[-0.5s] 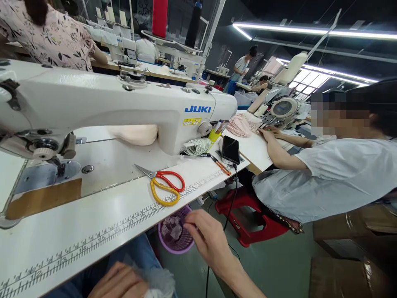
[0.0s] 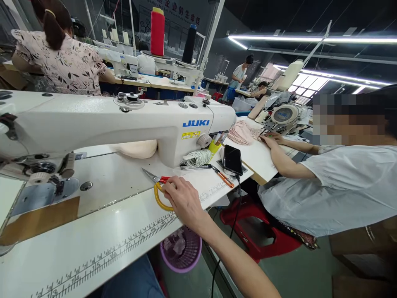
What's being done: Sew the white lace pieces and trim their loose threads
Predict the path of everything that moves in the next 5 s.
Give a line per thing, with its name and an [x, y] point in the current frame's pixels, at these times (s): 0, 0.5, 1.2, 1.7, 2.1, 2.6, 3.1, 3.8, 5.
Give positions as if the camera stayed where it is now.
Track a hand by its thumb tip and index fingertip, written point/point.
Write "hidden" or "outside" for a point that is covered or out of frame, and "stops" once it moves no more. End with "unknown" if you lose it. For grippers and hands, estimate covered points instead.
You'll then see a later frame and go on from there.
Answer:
white lace piece: hidden outside [46, 231] [55, 213] [59, 197] [58, 192] [46, 193] stops
scissors with red and yellow handles: [161, 186] [168, 180] stops
right hand: [166, 190]/[162, 189] outside [64, 206]/[55, 202] [64, 213]/[62, 200] [72, 195]/[58, 184] [48, 205]/[55, 209] [41, 203]/[51, 204] [45, 200]/[46, 205] [54, 197]/[50, 209]

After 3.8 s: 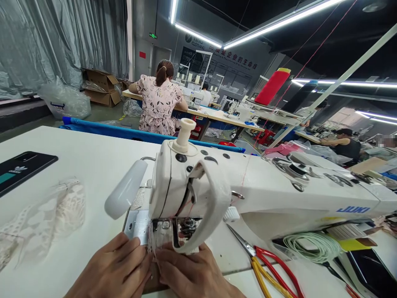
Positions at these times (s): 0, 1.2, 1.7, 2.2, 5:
left hand: [146, 260]/[155, 262] [142, 265]/[158, 260] [141, 258]/[159, 251] [136, 250]/[159, 237] unknown
right hand: [166, 266]/[160, 268] [167, 258]/[160, 274] [161, 270]/[160, 273] outside/[158, 241] unknown

